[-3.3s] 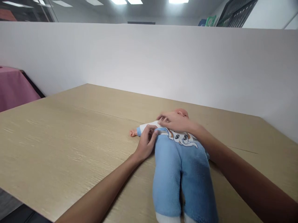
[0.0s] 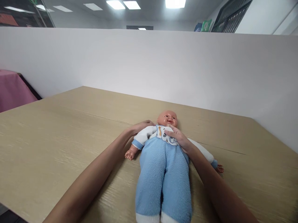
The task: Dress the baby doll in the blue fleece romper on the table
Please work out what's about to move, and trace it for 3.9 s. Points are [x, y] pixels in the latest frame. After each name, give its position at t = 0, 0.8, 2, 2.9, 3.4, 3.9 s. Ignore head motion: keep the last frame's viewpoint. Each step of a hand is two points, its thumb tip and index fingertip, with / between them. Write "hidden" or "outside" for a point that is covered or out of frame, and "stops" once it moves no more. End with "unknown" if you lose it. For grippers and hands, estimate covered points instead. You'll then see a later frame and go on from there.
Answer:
baby doll in white clothes: [167, 138] [167, 140] [166, 142] [162, 141] stops
blue fleece romper: [165, 162] [165, 165] [164, 168] [160, 165] [161, 166] [161, 168]
right hand: [164, 131]/[166, 131] [182, 140]/[188, 143] [193, 146]/[186, 144] [191, 141]/[187, 145] unknown

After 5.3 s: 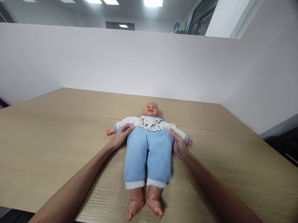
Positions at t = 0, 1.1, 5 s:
baby doll in white clothes: [150, 128] [149, 128] [135, 116]
blue fleece romper: [149, 147] [147, 150] [130, 135]
left hand: [135, 127]/[133, 130] [171, 136]/[172, 126] [129, 100]/[144, 101]
right hand: [170, 130]/[167, 132] [177, 139]/[181, 129] [171, 146]/[172, 148]

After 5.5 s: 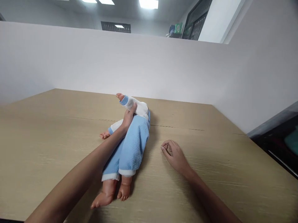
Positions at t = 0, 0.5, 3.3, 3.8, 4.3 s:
baby doll in white clothes: [137, 121] [144, 129] hidden hidden outside
blue fleece romper: [132, 142] [143, 151] hidden hidden outside
left hand: [136, 103]/[140, 104] [168, 125]/[164, 116] unknown
right hand: [164, 147]/[163, 148] [186, 132]/[174, 130] unknown

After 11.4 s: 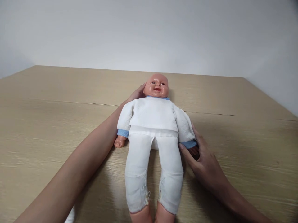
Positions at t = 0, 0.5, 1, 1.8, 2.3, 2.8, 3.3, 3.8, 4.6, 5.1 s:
baby doll in white clothes: [154, 124] [154, 125] [153, 122] [155, 125] [156, 166] stops
left hand: [148, 81]/[157, 85] [147, 84]/[156, 87] [148, 84]/[156, 88] [136, 107]/[132, 102] outside unknown
right hand: [181, 144]/[189, 125] [182, 144]/[190, 123] [181, 143]/[189, 122] [184, 148]/[199, 127] outside outside unknown

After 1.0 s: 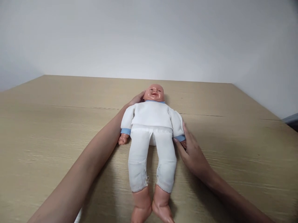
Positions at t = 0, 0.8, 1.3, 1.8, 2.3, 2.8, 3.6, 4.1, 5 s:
baby doll in white clothes: [152, 122] [153, 124] [153, 147] stops
blue fleece romper: hidden outside outside outside hidden hidden [205, 207] [161, 160] [144, 165]
left hand: [147, 90]/[154, 93] [137, 110]/[134, 105] outside outside unknown
right hand: [176, 140]/[183, 122] [179, 145]/[191, 126] outside outside unknown

